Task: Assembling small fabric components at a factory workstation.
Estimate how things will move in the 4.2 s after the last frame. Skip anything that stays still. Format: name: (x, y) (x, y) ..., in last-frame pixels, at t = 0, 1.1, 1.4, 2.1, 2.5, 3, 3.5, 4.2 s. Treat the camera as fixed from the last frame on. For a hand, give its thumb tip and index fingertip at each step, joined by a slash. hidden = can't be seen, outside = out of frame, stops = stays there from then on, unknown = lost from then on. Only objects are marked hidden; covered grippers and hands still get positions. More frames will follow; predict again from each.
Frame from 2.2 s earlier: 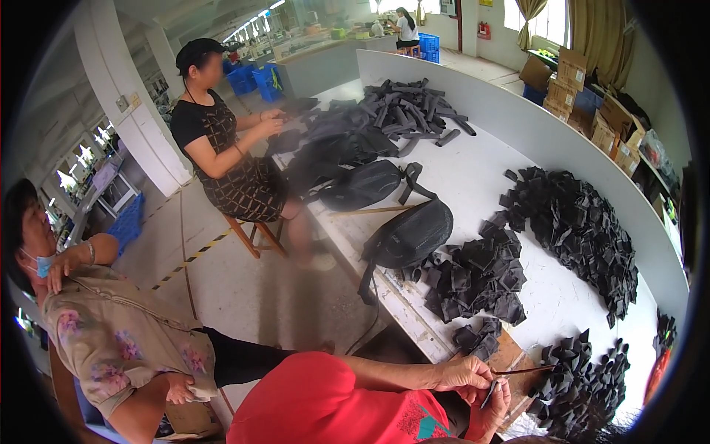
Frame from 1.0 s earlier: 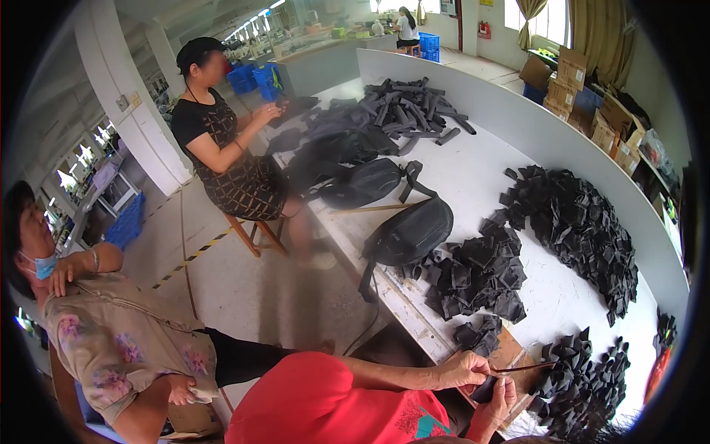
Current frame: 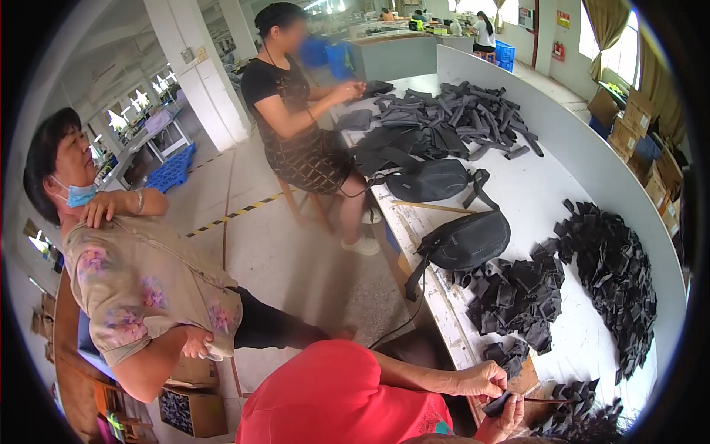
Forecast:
small black fabric piece: (496, 404) (492, 403) (491, 403) (495, 400) (502, 395) (505, 394) (497, 405) (551, 396)
left hand: (499, 395)/(499, 395) (495, 393)/(491, 395) (493, 395)/(490, 397) (497, 394)/(495, 394) (499, 399)/(499, 395) (501, 394)/(505, 389) (490, 396)/(499, 395) (546, 381)/(557, 382)
right hand: (491, 406)/(508, 394) (510, 397)/(508, 397) (510, 398)/(507, 399) (503, 399)/(504, 399) (502, 400)/(502, 403) (503, 402)/(504, 400) (500, 411)/(493, 416) (568, 394)/(555, 401)

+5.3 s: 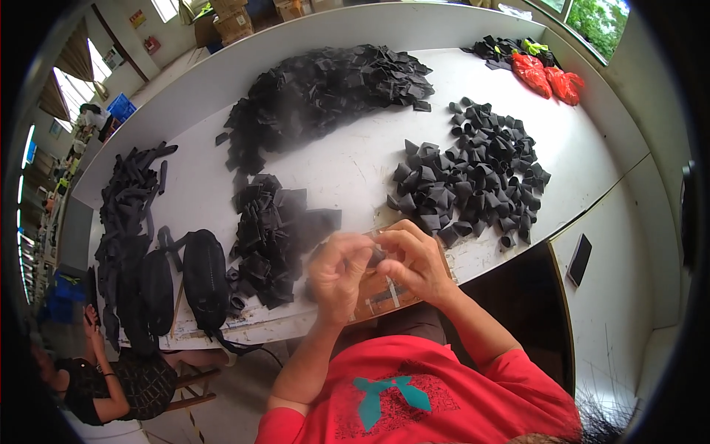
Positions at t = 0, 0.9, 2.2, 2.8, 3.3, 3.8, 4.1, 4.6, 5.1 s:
left hand: (363, 249)/(365, 244) (366, 250)/(366, 243) (314, 287)/(307, 284) (313, 286)/(310, 286) (320, 299)/(315, 298) (334, 301)/(339, 304) (337, 305)/(341, 305) (350, 305)/(350, 305) (357, 303)/(355, 300)
right hand: (376, 264)/(380, 243) (376, 259)/(380, 252) (433, 249)/(428, 251) (376, 306)/(378, 309) (345, 303)/(347, 292) (367, 307)/(359, 294) (367, 309)/(357, 295) (357, 306)/(359, 297) (365, 303)/(363, 296)

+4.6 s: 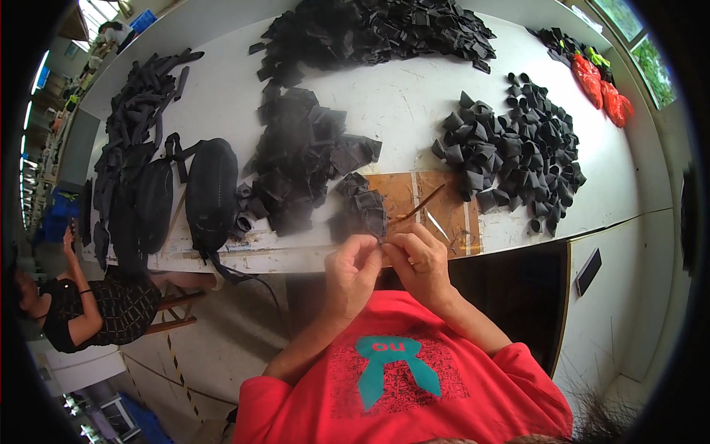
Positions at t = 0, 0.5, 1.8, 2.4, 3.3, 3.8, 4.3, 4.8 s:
small black fabric piece: (380, 243) (386, 240) (422, 207) (432, 197) (428, 190) (427, 195) hidden hidden
left hand: (378, 247)/(378, 247) (384, 248)/(383, 243) (406, 197)/(409, 185) (425, 192)/(428, 172) (423, 193)/(426, 180) (424, 196)/(425, 187) (362, 214)/(352, 211) (364, 224)/(362, 224)
right hand: (386, 251)/(391, 241) (394, 249)/(395, 241) (434, 182)/(431, 202) (442, 182)/(441, 183) (431, 201)/(440, 190) (423, 206)/(433, 198) (496, 174)/(487, 174) (395, 238)/(392, 232)

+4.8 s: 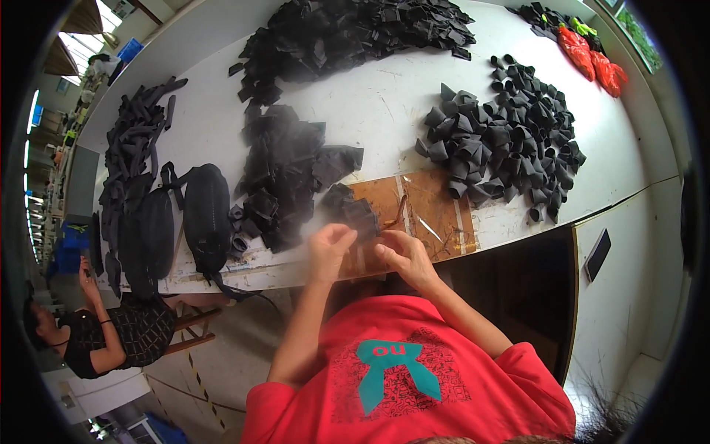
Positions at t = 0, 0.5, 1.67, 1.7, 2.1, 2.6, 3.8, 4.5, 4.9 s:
small black fabric piece: (375, 239) (381, 237) (375, 243) (375, 243) (375, 246) (377, 241) (382, 233) (385, 242) (404, 236)
left hand: (352, 233)/(350, 234) (362, 242)/(365, 241) (366, 247)/(368, 245) (366, 247)/(368, 246) (370, 249)/(371, 249) (374, 249)/(374, 251) (385, 234)/(386, 238) (377, 250)/(372, 236) (389, 235)/(388, 227)
right hand: (381, 246)/(380, 239) (386, 246)/(392, 248) (387, 262)/(390, 262) (387, 263)/(390, 263) (383, 267)/(387, 263) (380, 255)/(382, 250) (393, 237)/(389, 235) (395, 236)/(393, 234) (414, 220)/(418, 240)

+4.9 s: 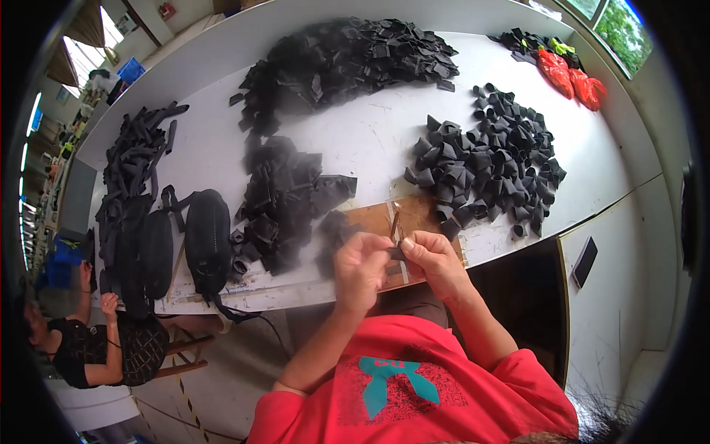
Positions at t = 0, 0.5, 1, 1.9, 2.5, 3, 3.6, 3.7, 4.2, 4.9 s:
small black fabric piece: (397, 252) (388, 232) (393, 229) (377, 216) (389, 219) hidden hidden hidden hidden hidden
small black fabric piece: hidden hidden hidden hidden hidden (350, 235) (387, 263) (393, 263) (390, 257) (387, 255)
left hand: (384, 252)/(383, 244) (368, 227)/(376, 217) (382, 225)/(378, 203) (354, 213)/(362, 206) (382, 224)/(383, 215) (347, 235)/(338, 231) (371, 254)/(370, 250) (372, 257)/(374, 253) (382, 261)/(381, 260) (380, 266)/(376, 249)
right hand: (406, 237)/(410, 254) (393, 206)/(392, 228) (397, 205)/(398, 214) (391, 228)/(399, 215) (393, 230)/(400, 220) (457, 181)/(448, 190) (394, 247)/(386, 253) (399, 244)/(391, 252) (392, 257)/(401, 246) (395, 256)/(395, 253)

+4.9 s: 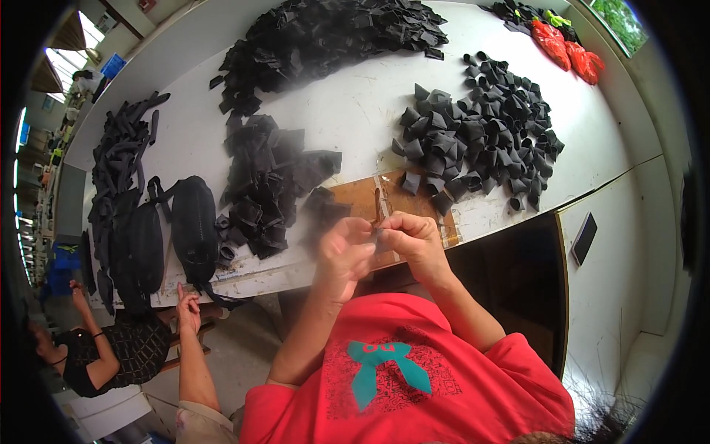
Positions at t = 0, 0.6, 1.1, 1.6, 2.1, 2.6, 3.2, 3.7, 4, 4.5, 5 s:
small black fabric piece: (376, 234) (373, 204) (380, 207) (361, 192) (370, 201) (373, 198) (382, 198) hidden hidden hidden hidden
small black fabric piece: hidden hidden hidden hidden hidden hidden hidden (341, 215) (343, 216) (360, 239) (367, 246)
left hand: (368, 246)/(364, 228) (354, 198)/(357, 184) (372, 205)/(364, 188) (335, 190)/(338, 185) (351, 199)/(351, 191) (364, 200)/(366, 194) (372, 199)/(374, 193) (334, 213)/(324, 203) (331, 214)/(330, 209) (353, 236)/(352, 239) (359, 240)/(359, 240)
right hand: (384, 235)/(384, 232) (378, 180)/(383, 203) (381, 187)/(385, 209) (377, 211)/(382, 182) (387, 207)/(387, 195) (381, 209)/(383, 198) (386, 209)/(389, 201) (443, 173)/(451, 168) (385, 241)/(387, 231) (367, 242)/(371, 238) (374, 253)/(379, 250)

